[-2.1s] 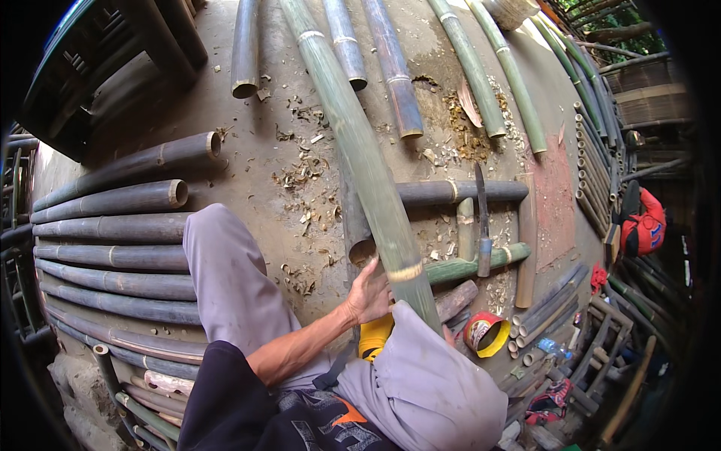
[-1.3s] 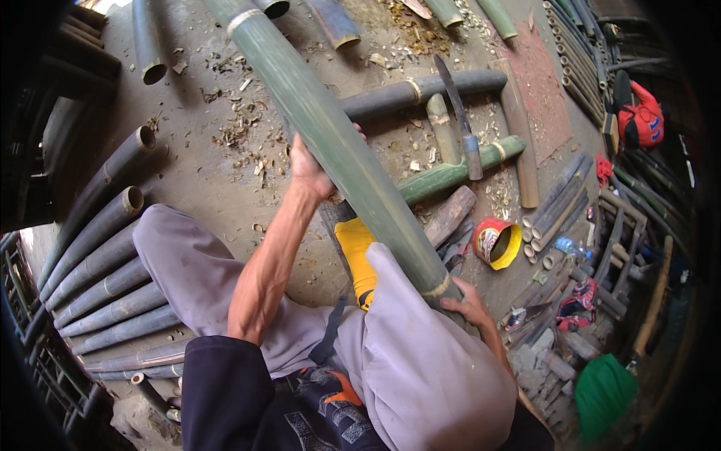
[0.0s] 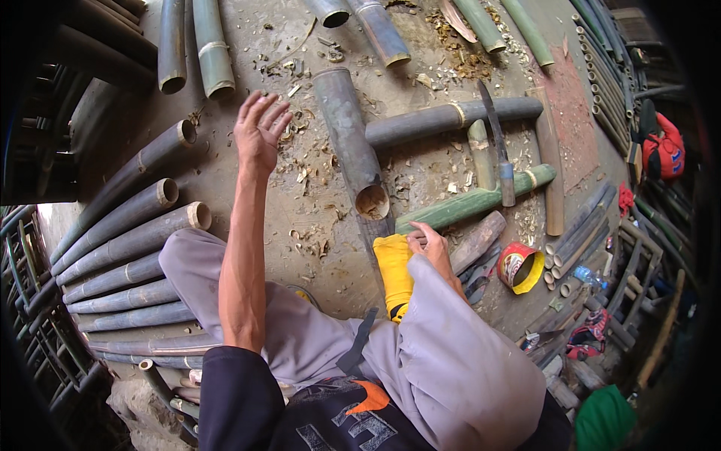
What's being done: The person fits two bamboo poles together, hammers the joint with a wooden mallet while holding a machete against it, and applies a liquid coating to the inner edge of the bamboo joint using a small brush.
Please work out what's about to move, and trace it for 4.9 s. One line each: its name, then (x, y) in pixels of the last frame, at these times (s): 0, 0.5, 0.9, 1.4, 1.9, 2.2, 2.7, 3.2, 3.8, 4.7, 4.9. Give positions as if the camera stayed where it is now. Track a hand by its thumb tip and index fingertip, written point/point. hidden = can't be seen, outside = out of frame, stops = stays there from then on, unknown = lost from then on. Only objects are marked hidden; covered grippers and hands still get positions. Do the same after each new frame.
blue-purple bamboo pole: (377, 27) (377, 27) (377, 27) (377, 27) (377, 27) outside outside outside stops
long blue-gray bamboo pole: (329, 10) (329, 10) (329, 10) (329, 10) (329, 10) (329, 10) (329, 10) outside outside outside outside
left hand: (260, 98)/(264, 93) (328, 164)/(328, 158) (322, 166)/(324, 159) (303, 177)/(304, 171) (291, 186)/(289, 183) (315, 176)/(311, 174) (291, 175)/(289, 173) (314, 164)/(311, 161) (302, 131)/(302, 130) (343, 85)/(352, 95) (341, 68)/(362, 79)
right hand: (409, 240)/(412, 222) (425, 232)/(438, 213) (431, 227)/(445, 209) (433, 226)/(443, 209) (408, 164)/(413, 142) (376, 58)/(387, 21) (426, 52)/(442, 44) (307, 29)/outside (327, 15)/(332, 22) (353, 146)/(352, 141) (374, 137)/(346, 140)

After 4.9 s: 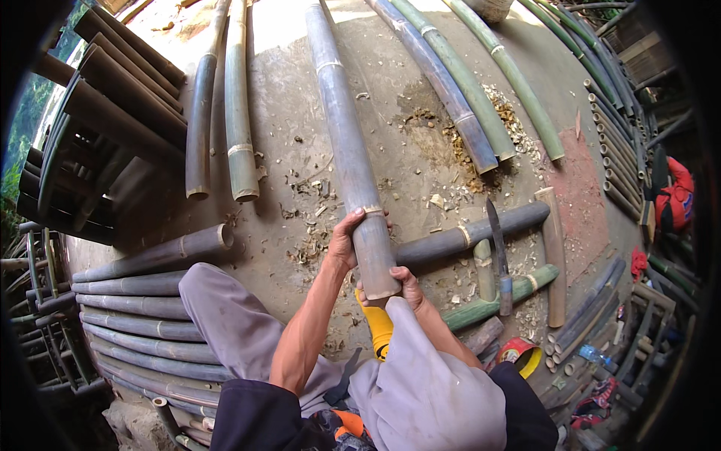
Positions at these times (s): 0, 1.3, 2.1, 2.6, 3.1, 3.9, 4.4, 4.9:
long blue-gray bamboo pole: (346, 135) (361, 128) (393, 148) (393, 172) (347, 102) (214, 113) (224, 227) (306, 221)
machete: (500, 253) (500, 253) (500, 253) (500, 253) (500, 253) (497, 247) (461, 243) (375, 185)
left hand: (364, 210)/(382, 214) (374, 197)/(380, 203) (407, 203)/(413, 208) (431, 262)/(431, 260) (389, 123)/(375, 96) (329, 142)/(278, 79) (286, 291)/(218, 132) (283, 352)/(206, 156)
right hand: (387, 275)/(366, 268) (380, 262)/(376, 244) (447, 371)/(441, 352) (432, 371)/(453, 357) (393, 285)/(417, 258) (500, 277)/(517, 259) (445, 287)/(458, 267) (369, 245)/(381, 230)

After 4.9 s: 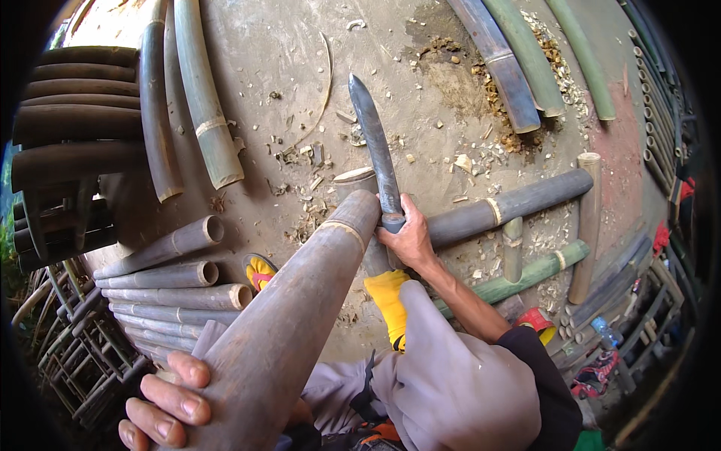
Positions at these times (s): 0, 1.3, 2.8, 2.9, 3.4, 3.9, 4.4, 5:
long blue-gray bamboo pole: (259, 361) (270, 330) (155, 384) (154, 392) (265, 208) (382, 139) (418, 120) (426, 37)
machete: (380, 156) (421, 178) (525, 212) (534, 214) (533, 229) stops
left hand: outside/(117, 434) outside/(109, 406) outside/(78, 373) outside/(91, 362) (410, 326)/(397, 235) (437, 255)/(430, 241) (442, 234)/(423, 202) (384, 228)/(379, 211)
right hand: (378, 227)/(391, 207) (466, 204)/(466, 190) (517, 258)/(538, 237) (512, 262)/(540, 239) (444, 330)/(473, 309) (456, 338)/(483, 319) (451, 338)/(477, 314) (463, 191)/(484, 156)

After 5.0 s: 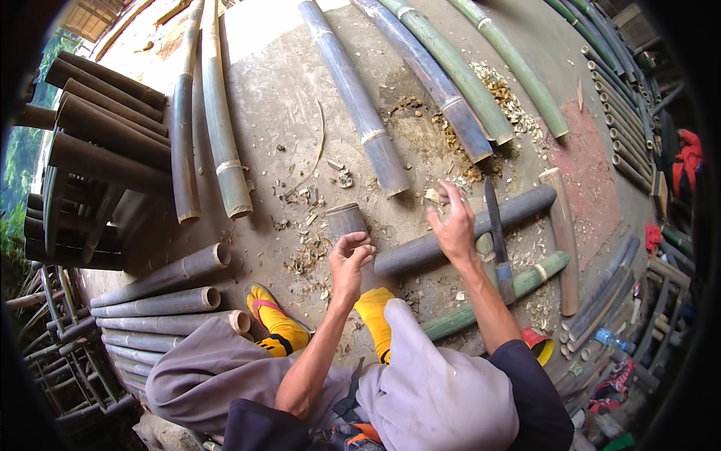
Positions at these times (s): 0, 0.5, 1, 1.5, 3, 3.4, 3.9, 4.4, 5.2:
machete: (497, 235) (497, 232) (384, 191) (327, 180) (305, 224) (307, 223) (307, 229) (306, 229) (319, 249)
wooden club mallet: (486, 336) (486, 336) (490, 337) (486, 336) (373, 211) (341, 193) (336, 208) (340, 210) (394, 203)
left hand: (368, 246)/(364, 235) (397, 250)/(398, 239) (410, 249)/(402, 239) (327, 221)/(330, 223) (286, 236)/(274, 239) (289, 235)/(274, 239) (291, 237)/(274, 243) (293, 239)/(275, 245) (295, 285)/(292, 280)
right hand: (432, 212)/(444, 180) (495, 285)/(513, 264) (442, 356)/(468, 337) (460, 349)/(484, 348) (390, 245)/(394, 192) (355, 226)/(364, 171) (344, 232)/(350, 189) (353, 230)/(357, 192) (400, 249)/(415, 210)

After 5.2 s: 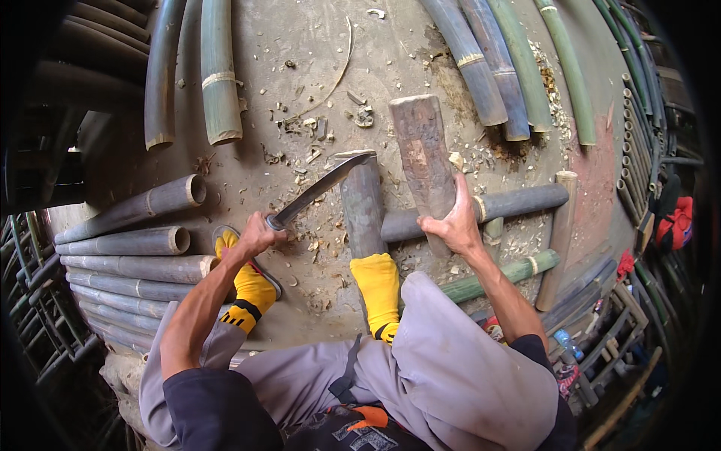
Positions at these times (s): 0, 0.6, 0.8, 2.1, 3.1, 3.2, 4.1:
machete: (313, 192) (317, 217) (314, 218) (316, 210) (312, 203) (316, 203) (314, 198)
wooden club mallet: (426, 163) (416, 223) (412, 226) (374, 340) (332, 299) (370, 347) (373, 218)
left hand: (279, 230)/(275, 222) (262, 229)/(257, 221) (261, 228)/(256, 220) (254, 216)/(256, 206) (252, 205)/(254, 195) (256, 206)/(259, 195) (258, 204)/(261, 195)
right hand: (420, 217)/(443, 176) (414, 269)/(439, 231) (412, 270)/(435, 232) (404, 294)/(374, 307) (388, 270)/(363, 255) (398, 285)/(371, 277) (422, 219)/(408, 182)

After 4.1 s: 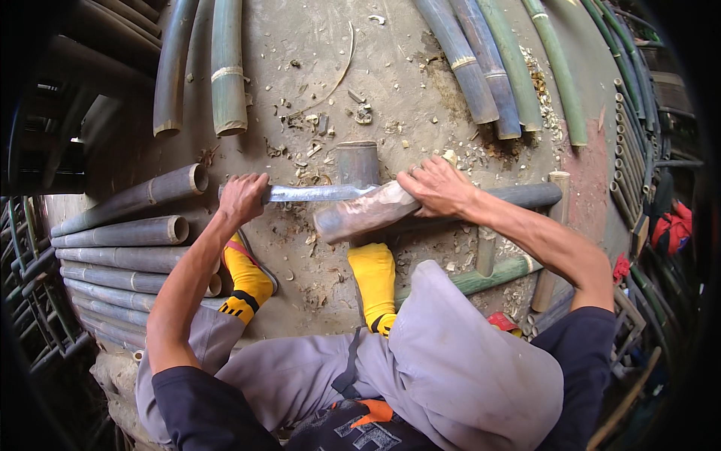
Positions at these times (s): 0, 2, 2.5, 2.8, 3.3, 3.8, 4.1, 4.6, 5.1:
machete: (312, 194) (307, 164) (309, 164) (307, 166) (304, 167) (308, 168) (307, 171) stops
wooden club mallet: (370, 211) (405, 169) (406, 169) (406, 134) (403, 49) (431, 31) (360, 128) (354, 157) (431, 186)
left hand: (256, 199)/(260, 189) (257, 178)/(249, 171) (257, 179)/(249, 171) (255, 182)/(248, 174) (253, 182)/(249, 174) (253, 183)/(256, 176) (254, 183)/(257, 175) (256, 191)/(255, 185) (260, 199)/(256, 189)
right hand: (417, 212)/(402, 175) (412, 223)/(433, 169) (412, 224)/(432, 170) (416, 206)/(443, 140) (392, 112)/(430, 25) (387, 79)/(431, 11) (383, 163)/(383, 102) (392, 204)/(387, 141) (435, 231)/(460, 191)

